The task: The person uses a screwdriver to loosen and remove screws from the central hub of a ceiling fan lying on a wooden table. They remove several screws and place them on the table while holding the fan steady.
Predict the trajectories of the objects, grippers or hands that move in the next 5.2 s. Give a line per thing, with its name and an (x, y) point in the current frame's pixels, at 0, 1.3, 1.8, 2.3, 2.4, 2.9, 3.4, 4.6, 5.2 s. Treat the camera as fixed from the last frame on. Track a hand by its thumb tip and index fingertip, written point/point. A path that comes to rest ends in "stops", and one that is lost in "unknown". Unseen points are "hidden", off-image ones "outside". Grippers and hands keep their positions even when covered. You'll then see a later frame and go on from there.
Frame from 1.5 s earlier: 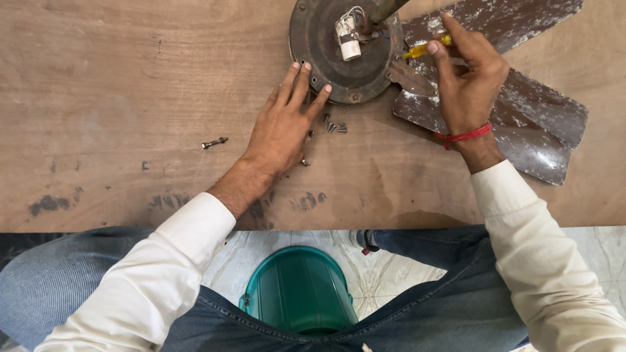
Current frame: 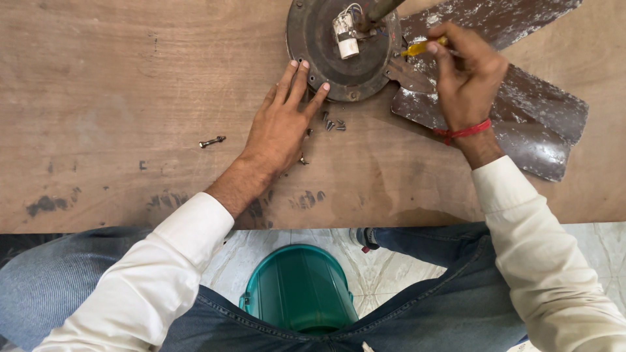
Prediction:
right hand: (435, 40)/(431, 25) (436, 43)/(429, 21) (429, 43)/(429, 17) (436, 41)/(438, 17) (437, 42)/(438, 19) (434, 41)/(442, 13) (435, 36)/(440, 14) (440, 32)/(447, 15) (439, 32)/(444, 17)

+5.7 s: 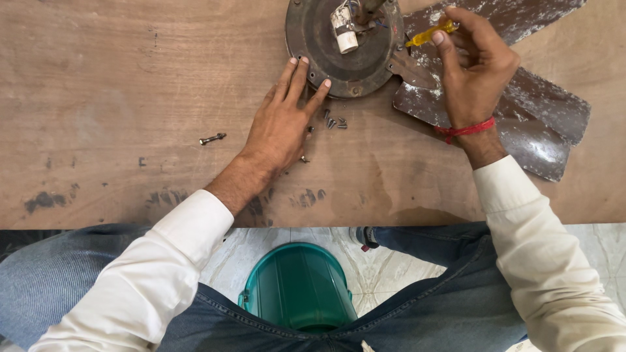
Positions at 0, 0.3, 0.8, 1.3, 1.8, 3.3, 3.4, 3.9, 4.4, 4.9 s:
right hand: (438, 36)/(449, 13) (438, 35)/(448, 14) (436, 36)/(448, 11) (437, 32)/(445, 14) (444, 33)/(451, 12) (440, 32)/(454, 14) (442, 25)/(450, 9) (446, 22)/(455, 5) (454, 27)/(462, 9) (451, 25)/(458, 13)

